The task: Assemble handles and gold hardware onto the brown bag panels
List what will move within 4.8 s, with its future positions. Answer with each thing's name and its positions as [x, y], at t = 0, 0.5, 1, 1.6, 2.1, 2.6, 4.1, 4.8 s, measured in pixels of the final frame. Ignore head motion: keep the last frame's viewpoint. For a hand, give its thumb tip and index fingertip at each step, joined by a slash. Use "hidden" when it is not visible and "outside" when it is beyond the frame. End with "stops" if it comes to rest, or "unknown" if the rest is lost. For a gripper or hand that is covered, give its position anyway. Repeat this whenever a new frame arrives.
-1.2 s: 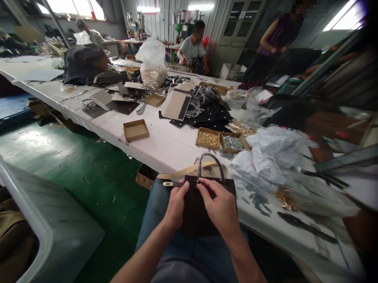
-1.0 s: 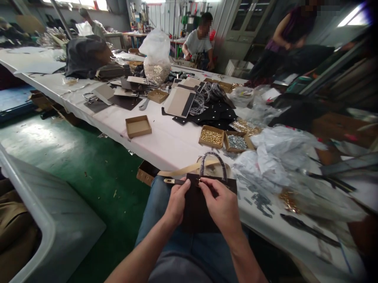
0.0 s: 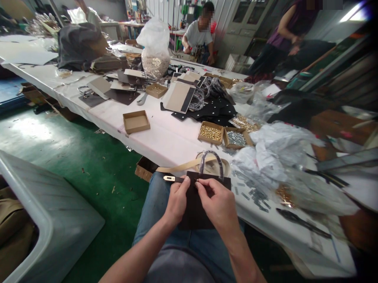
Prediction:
brown bag panel with handle: [197, 202] [198, 201] [203, 198] [207, 207] [213, 204] [219, 202] [207, 206] [203, 205]
small gold strap fitting: [196, 182] [197, 186] [197, 186] hidden hidden [185, 184] [183, 189] hidden
small gold strap fitting: hidden hidden hidden hidden hidden hidden [306, 163] [206, 196]
left hand: [189, 177]/[194, 183] [192, 180]/[198, 186] [195, 182]/[200, 183] [200, 183]/[192, 180] unknown
right hand: [200, 182]/[198, 183] [201, 186]/[197, 189] [201, 186]/[195, 190] [238, 183]/[230, 171] [281, 164]/[273, 162] unknown

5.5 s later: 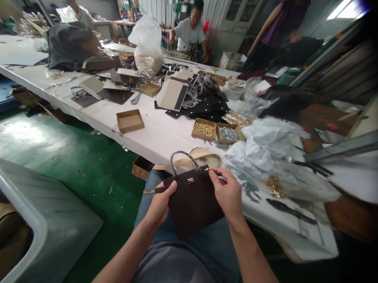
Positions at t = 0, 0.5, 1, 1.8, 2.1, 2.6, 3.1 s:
brown bag panel with handle: [195, 201] [196, 200] [197, 199] [198, 197] [198, 197] [200, 199] [200, 195]
small gold strap fitting: [208, 169] [211, 171] [211, 172] [211, 172] [211, 173] stops
left hand: [177, 182]/[179, 180] [178, 181]/[180, 179] [181, 180]/[182, 179] [184, 181]/[185, 180] [185, 183]/[186, 184] [190, 186]/[189, 182] [192, 186]/[192, 181]
right hand: [213, 171]/[211, 170] [214, 174]/[211, 170] [215, 175]/[211, 174] [215, 174]/[212, 175] [215, 175]/[213, 178] [216, 177]/[214, 181] [214, 176]/[215, 173]

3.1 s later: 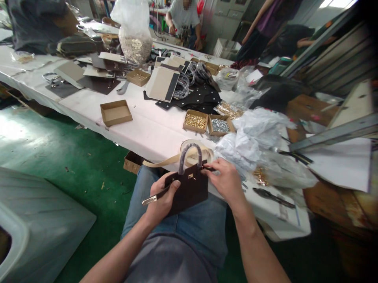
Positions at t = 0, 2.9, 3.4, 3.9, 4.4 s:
brown bag panel with handle: [189, 189] hidden hidden [192, 198] [192, 193]

